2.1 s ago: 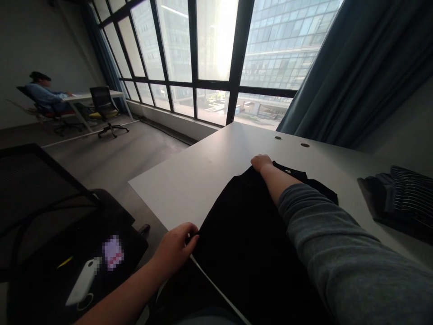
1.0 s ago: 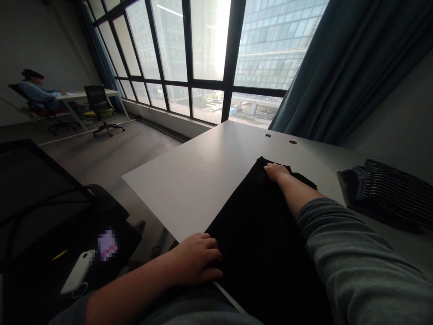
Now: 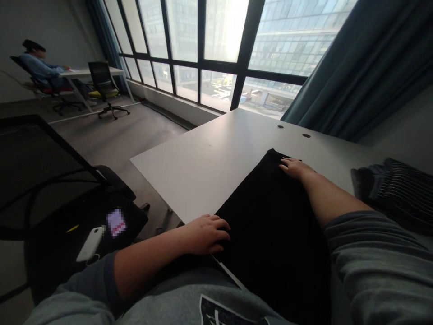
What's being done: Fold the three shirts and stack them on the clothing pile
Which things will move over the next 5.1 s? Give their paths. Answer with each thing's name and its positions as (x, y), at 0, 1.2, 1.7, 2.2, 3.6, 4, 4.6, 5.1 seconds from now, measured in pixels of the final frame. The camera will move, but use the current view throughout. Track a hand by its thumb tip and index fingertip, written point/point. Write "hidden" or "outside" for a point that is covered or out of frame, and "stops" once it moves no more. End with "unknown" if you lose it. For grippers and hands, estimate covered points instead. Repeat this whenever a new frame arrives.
black shirt: (274, 230) (269, 217) (268, 211) (258, 211) (250, 207) (252, 202) (261, 208) (263, 211)
left hand: (223, 251)/(231, 241) (322, 311)/outside (299, 285)/(299, 284) (246, 252)/(247, 250) (279, 158)/(288, 157) (279, 151)/(275, 149) (236, 209)/(246, 203) (220, 254)/(224, 250)

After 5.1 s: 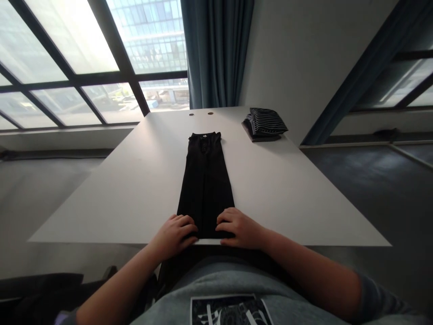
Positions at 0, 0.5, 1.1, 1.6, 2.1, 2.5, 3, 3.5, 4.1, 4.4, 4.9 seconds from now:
black shirt: (205, 182) (206, 184) (206, 185) (206, 187) (207, 193) (207, 182) (207, 173) stops
left hand: (196, 238)/(197, 232) (202, 236)/(205, 233) (199, 243)/(210, 222) (179, 243)/(187, 232) (177, 246)/(187, 243) (179, 198)/(182, 194) (187, 184)/(189, 179) (199, 202)/(205, 193) (189, 209)/(197, 205) (195, 205)/(190, 210) (196, 182)/(194, 182)
right hand: (220, 242)/(216, 232) (224, 238)/(221, 238) (228, 247)/(213, 228) (240, 246)/(226, 229) (243, 244)/(235, 241) (235, 186)/(232, 186) (227, 178)/(225, 179) (222, 199)/(215, 189) (237, 198)/(226, 197) (236, 201)/(232, 203) (227, 179)/(226, 180)

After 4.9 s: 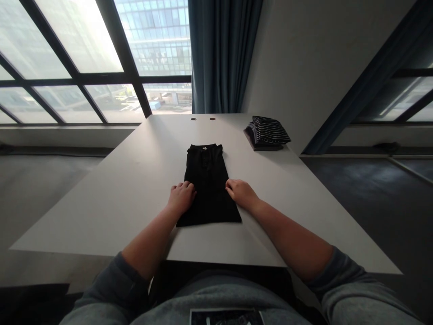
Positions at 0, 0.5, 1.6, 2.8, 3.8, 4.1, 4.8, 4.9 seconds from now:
black shirt: (207, 184) (207, 182) (208, 195) (208, 192) (209, 193) (209, 195) (211, 197) (211, 198)
left hand: (194, 191)/(193, 190) (219, 214)/(216, 206) (188, 154)/(187, 156) (192, 146)/(187, 144) (189, 161)/(190, 157) (183, 171)/(189, 169) (202, 170)/(198, 161) (201, 170)/(197, 161)
right hand: (227, 188)/(226, 189) (224, 194)/(223, 190) (222, 153)/(223, 153) (216, 143)/(218, 142) (223, 160)/(216, 157) (226, 170)/(216, 171) (216, 169)/(215, 160) (216, 170)/(217, 160)

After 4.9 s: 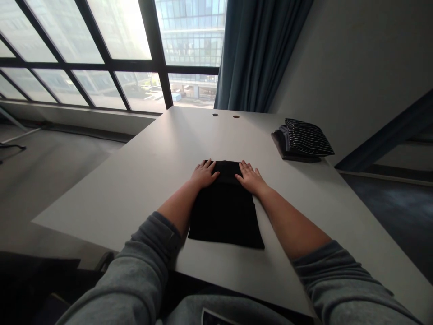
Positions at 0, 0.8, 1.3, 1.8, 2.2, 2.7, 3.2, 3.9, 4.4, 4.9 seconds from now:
black shirt: (226, 205) (225, 203) (225, 203) (225, 201) (226, 199) (226, 202) (228, 218) (229, 232) (225, 226) (228, 210)
left hand: (219, 172)/(215, 161) (209, 168)/(205, 162) (210, 169)/(207, 154) (212, 169)/(212, 160) (211, 168)/(211, 159) (209, 173)/(210, 163) (201, 208)/(208, 207) (188, 248)/(199, 251) (216, 251)/(223, 224) (205, 227)/(224, 213)
right hand: (235, 175)/(238, 163) (241, 172)/(247, 165) (242, 172)/(240, 162) (246, 168)/(243, 163) (248, 168)/(245, 163) (248, 175)/(246, 168) (257, 214)/(252, 210) (273, 245)/(255, 245) (247, 259)/(232, 225) (243, 236)/(231, 215)

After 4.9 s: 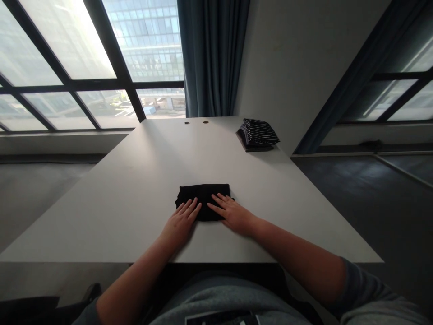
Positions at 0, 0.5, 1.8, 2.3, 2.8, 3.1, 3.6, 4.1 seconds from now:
black shirt: (204, 201) (206, 204) (206, 204) (207, 202) (204, 200) (204, 200) (211, 193) (209, 194)
left hand: (186, 220)/(201, 204) (201, 203)/(202, 194) (188, 193)/(184, 184) (188, 190)/(185, 180) (185, 186)/(181, 181) (186, 186)/(181, 181) (193, 193)/(190, 179) (191, 195)/(192, 184)
right hand: (220, 220)/(207, 204) (215, 206)/(210, 192) (222, 193)/(226, 185) (224, 191)/(225, 173) (221, 199)/(226, 171) (221, 204)/(214, 190) (227, 194)/(222, 176) (224, 197)/(220, 177)

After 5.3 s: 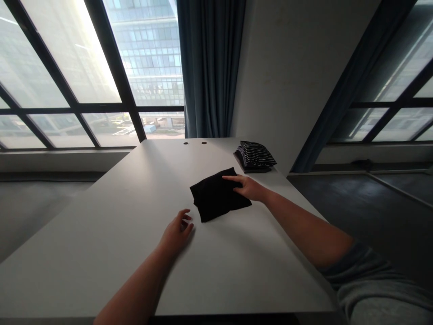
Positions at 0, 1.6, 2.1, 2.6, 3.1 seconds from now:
black shirt: (219, 194) hidden (260, 150) stops
left hand: (192, 225)/(190, 212) (193, 227)/(196, 226) (194, 230)/(197, 223) (188, 226)/(192, 213) unknown

